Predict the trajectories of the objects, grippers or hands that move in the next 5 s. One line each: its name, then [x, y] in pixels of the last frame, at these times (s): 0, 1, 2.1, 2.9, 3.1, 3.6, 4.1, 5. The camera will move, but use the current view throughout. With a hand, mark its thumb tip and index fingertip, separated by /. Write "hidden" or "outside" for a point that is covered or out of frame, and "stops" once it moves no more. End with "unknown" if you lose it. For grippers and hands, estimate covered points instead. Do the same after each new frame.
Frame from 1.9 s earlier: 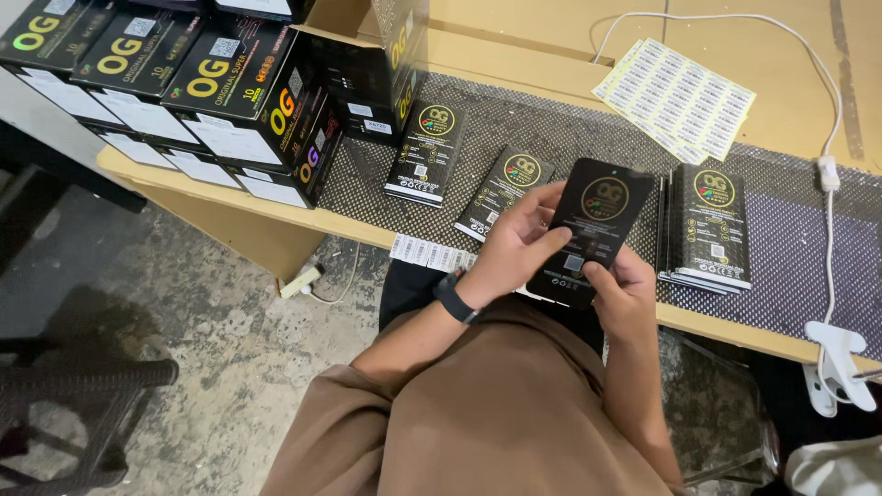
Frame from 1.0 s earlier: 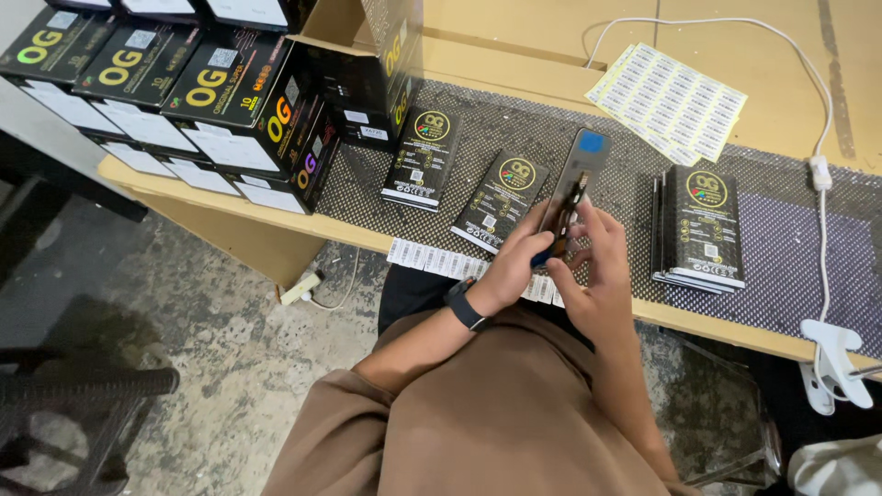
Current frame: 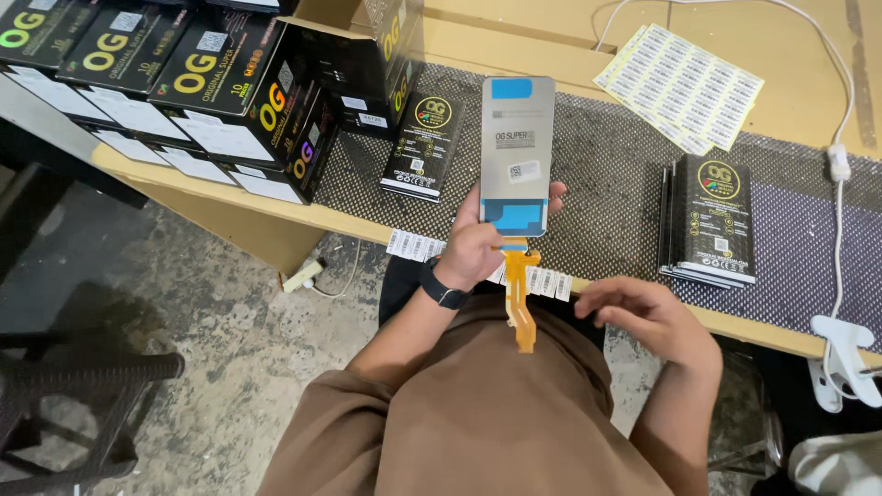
phone screen with orange flex cable: [515, 157] [532, 167] [578, 194] [583, 201] [582, 204] [581, 208] [562, 196] [584, 211]
small white barcode sticker: hidden [748, 379] [574, 209] [594, 190] [591, 191] [591, 196] [560, 177] [583, 193]
left hand: [511, 244]/[525, 170] [524, 230]/[544, 178] [532, 272]/[572, 222] [539, 272]/[583, 213] [537, 272]/[583, 209] [536, 276]/[579, 207] [544, 270]/[571, 210] [543, 294]/[585, 215]
right hand: [599, 312]/[580, 293] [810, 423]/[735, 392] [566, 211]/[600, 228] [587, 193]/[623, 210] [583, 192]/[621, 210] [581, 196]/[614, 215] [752, 189]/[819, 202] [609, 182]/[713, 129]

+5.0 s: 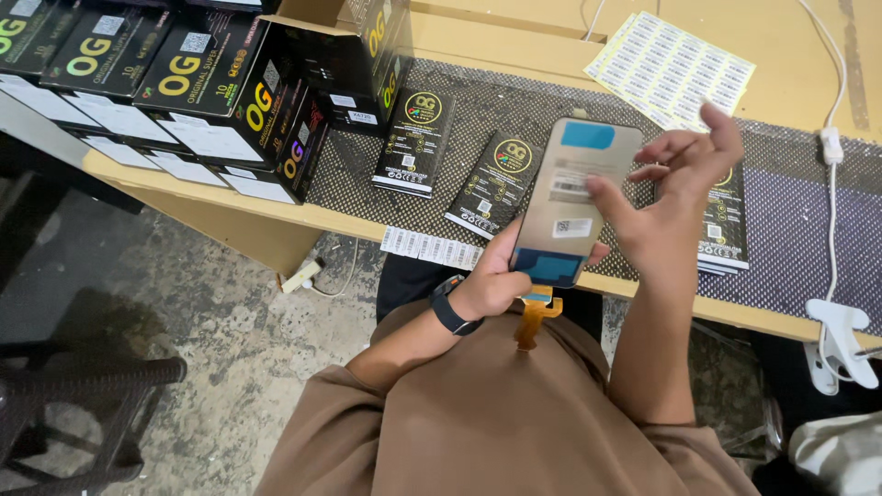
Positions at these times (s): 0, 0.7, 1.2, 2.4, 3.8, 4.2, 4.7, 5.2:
phone screen with orange flex cable: [573, 203] [520, 163] [522, 163] [527, 165] [567, 179] [570, 181] [609, 200] [648, 220]
small white barcode sticker: [572, 185] [519, 148] [520, 148] [526, 152] [570, 159] [570, 162] hidden hidden
left hand: [535, 287]/[575, 206] [513, 252]/[526, 175] [515, 258]/[526, 176] [519, 256]/[535, 182] [553, 262]/[564, 190] [544, 253]/[566, 189] [554, 274]/[596, 199] [535, 210]/[515, 174]
right hand: [596, 173]/[696, 116] [596, 288]/[570, 265] [602, 305]/[546, 272] [610, 289]/[550, 276] [675, 292]/[594, 222] [636, 285]/[596, 216] [588, 241]/[594, 196] [637, 235]/[649, 215]

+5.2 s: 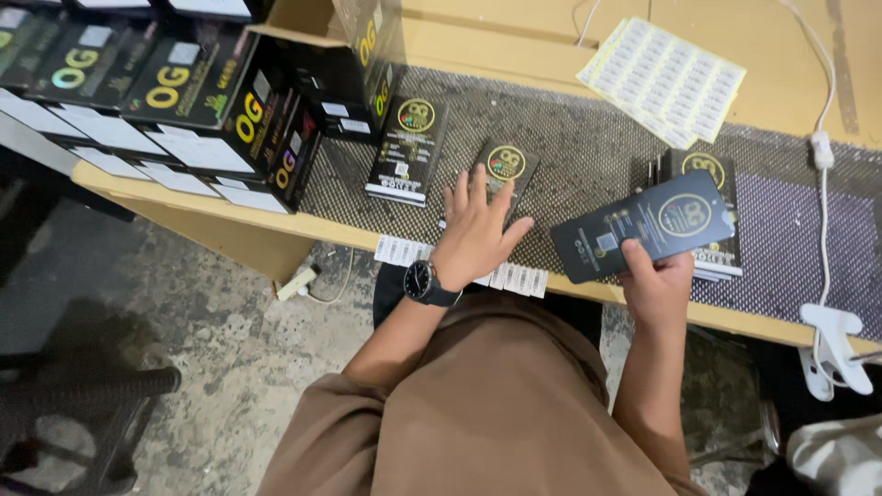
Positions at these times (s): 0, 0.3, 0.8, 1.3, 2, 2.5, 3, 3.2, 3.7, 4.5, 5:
phone screen with orange flex cable: [642, 227] [645, 230] [670, 233] [715, 241] [723, 248] [724, 252] [667, 254] [647, 254] hidden hidden hidden
black OG cardboard sleeve: [496, 186] [500, 190] [519, 218] [551, 248] [560, 269] [565, 269] [562, 261] [567, 259] [613, 225] [739, 201] [730, 201]
left hand: [529, 220]/[509, 183] [507, 230]/[497, 185] [530, 262]/[511, 189] [540, 280]/[560, 207] [549, 292]/[579, 225] [552, 292]/[580, 225] [549, 290]/[576, 213] [559, 289]/[578, 215] [594, 274]/[569, 169] [681, 316]/[697, 241] [679, 311]/[694, 243]
right hand: [632, 243]/[643, 222] [628, 243]/[641, 226] [652, 244]/[676, 226] [703, 257]/[736, 227] [703, 260]/[755, 216] [700, 265]/[753, 227] [650, 266]/[659, 216] [638, 275]/[642, 214] [548, 314]/[572, 228] [749, 248]/[764, 223] [741, 245]/[747, 222]

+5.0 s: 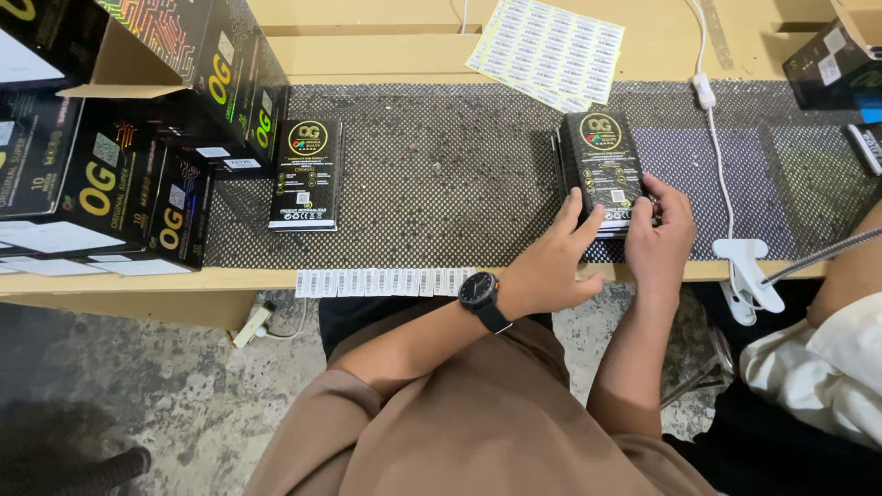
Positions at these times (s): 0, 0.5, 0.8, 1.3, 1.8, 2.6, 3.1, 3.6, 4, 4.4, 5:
black OG cardboard sleeve: [606, 171] [571, 181] stops
black OG cardboard sleeve: [306, 172] [306, 172] [306, 172] [333, 202] [438, 234] [426, 258] [362, 180] [259, 242] stops
phone screen with orange flex cable: hidden hidden hidden hidden hidden [555, 241] [625, 195] [540, 234] [505, 198] [397, 126] [393, 111]
left hand: [600, 278]/[601, 208] [523, 275]/[524, 227] [377, 216]/[356, 187] [353, 228]/[314, 193] [432, 267]/[429, 206] [431, 277]/[426, 229] [428, 223]/[383, 180] [470, 222]/[530, 218] [466, 254]/[503, 221] [405, 207]/[415, 142] [417, 240]/[410, 140]
right hand: [645, 200]/[647, 177] [547, 228]/[544, 211] [486, 249]/[480, 229] [466, 257]/[457, 245] [529, 225]/[525, 231] [582, 244]/[570, 256] [684, 222]/[683, 239] [603, 179]/[588, 189] [568, 125]/[554, 136] [504, 211]/[489, 241] [484, 236]/[451, 224]

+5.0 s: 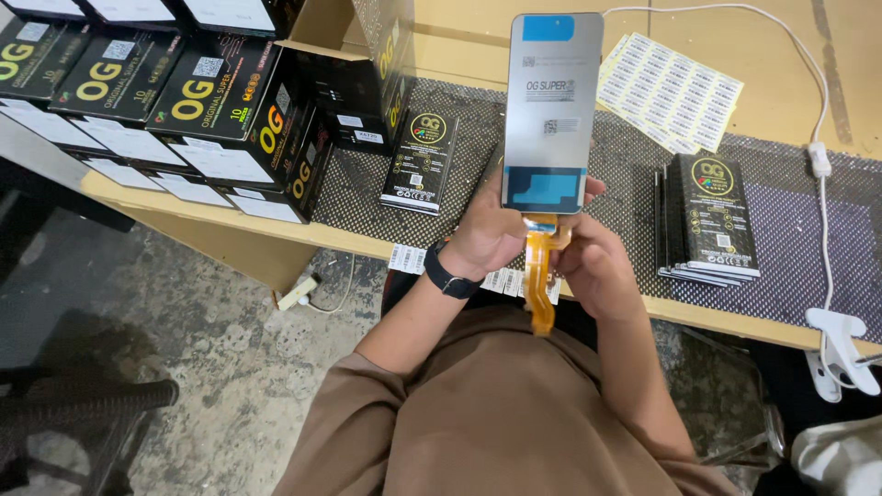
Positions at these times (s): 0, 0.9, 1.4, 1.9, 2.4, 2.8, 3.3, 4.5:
phone screen with orange flex cable: [551, 114] [583, 131] [580, 134] [589, 137] [592, 139] [592, 138] [588, 141] [563, 129]
left hand: [538, 236]/[559, 143] [565, 205]/[613, 149] [570, 213]/[602, 158] [575, 217]/[600, 156] [573, 221]/[604, 162] [569, 227]/[604, 169] [566, 238]/[594, 176] [543, 224]/[578, 165]
right hand: [594, 248]/[555, 232] [589, 238]/[580, 247] [587, 244]/[581, 253] [568, 253]/[564, 234] [566, 256]/[559, 238] [565, 257]/[563, 267] [564, 267]/[561, 252] [565, 264]/[561, 279]

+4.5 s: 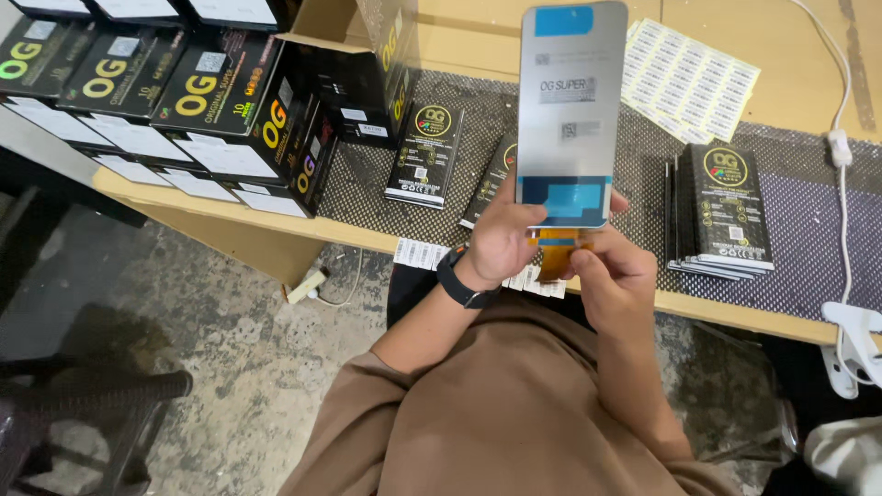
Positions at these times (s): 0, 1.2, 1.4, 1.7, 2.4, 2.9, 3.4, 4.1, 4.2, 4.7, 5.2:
phone screen with orange flex cable: [569, 117] [555, 118] [527, 106] [539, 117] [590, 148] [601, 146] [598, 145] [601, 153] [613, 157] [624, 172] [591, 146]
left hand: [547, 214]/[584, 154] [542, 208]/[562, 145] [532, 188]/[542, 125] [540, 179]/[557, 127] [565, 226]/[582, 178] [565, 235]/[579, 183] [560, 236]/[575, 182] [565, 241]/[583, 189] [598, 252]/[602, 205] [602, 243]/[609, 197] [585, 218]/[570, 158]
right hand: [571, 255]/[567, 271] [539, 274]/[548, 263] [556, 292]/[583, 230] [589, 304]/[589, 301] [603, 271]/[607, 254] [608, 268]/[614, 266] [619, 258]/[624, 271] [635, 236]/[636, 226] [648, 207]/[651, 206] [647, 139]/[673, 140] [610, 229]/[676, 129]

